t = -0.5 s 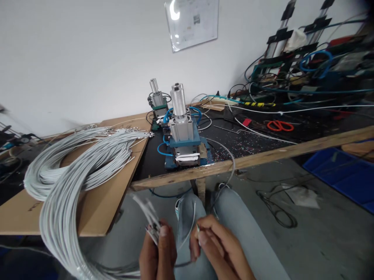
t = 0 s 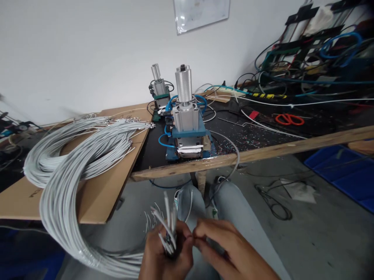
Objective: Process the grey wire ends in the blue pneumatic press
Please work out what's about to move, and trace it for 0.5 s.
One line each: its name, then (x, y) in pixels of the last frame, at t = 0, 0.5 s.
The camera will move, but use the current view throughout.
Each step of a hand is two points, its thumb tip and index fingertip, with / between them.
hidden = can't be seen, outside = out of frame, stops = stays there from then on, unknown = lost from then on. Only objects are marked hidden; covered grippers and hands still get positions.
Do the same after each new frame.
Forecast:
right hand: (194, 238)/(194, 250) (187, 236)/(186, 251)

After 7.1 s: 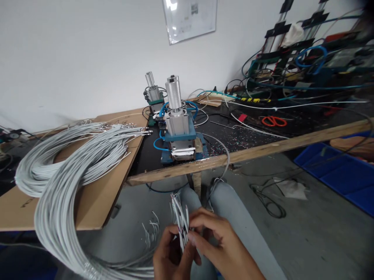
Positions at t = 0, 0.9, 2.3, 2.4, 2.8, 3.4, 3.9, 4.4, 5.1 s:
bundle of grey wires: (56, 222) hidden (26, 224) (28, 216) (29, 218) (32, 223) (31, 217) stops
single grey wire: hidden hidden (163, 196) (164, 193) (164, 192) (164, 190) (165, 186) stops
right hand: (187, 232)/(185, 239) outside (162, 216)/(159, 237) (165, 214)/(162, 234) (170, 216)/(166, 233) (175, 212)/(171, 229) (177, 207)/(172, 224) stops

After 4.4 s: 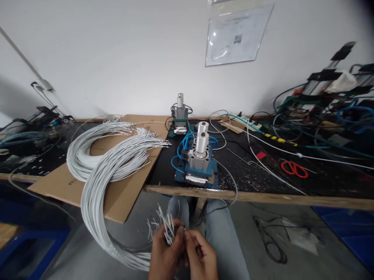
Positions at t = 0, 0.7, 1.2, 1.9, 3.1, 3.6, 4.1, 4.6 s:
bundle of grey wires: (93, 208) (93, 208) (92, 207) (94, 206) (102, 195) (117, 179) stops
single grey wire: (178, 209) (178, 209) (179, 209) (179, 208) (189, 218) (190, 197) (191, 193) (192, 193)
left hand: (185, 222)/(184, 229) (186, 222)/(182, 231) (186, 225)/(181, 231) (185, 223)/(186, 233) (183, 202)/(181, 208) (184, 187)/(178, 190) (186, 184)/(181, 189) (187, 186)/(183, 189)
right hand: (186, 232)/(178, 244) (186, 231)/(178, 241) (187, 231)/(178, 242) (187, 229)/(179, 236) (195, 226)/(183, 218) (199, 194)/(193, 185) (198, 190)/(193, 182) (199, 189)/(194, 182)

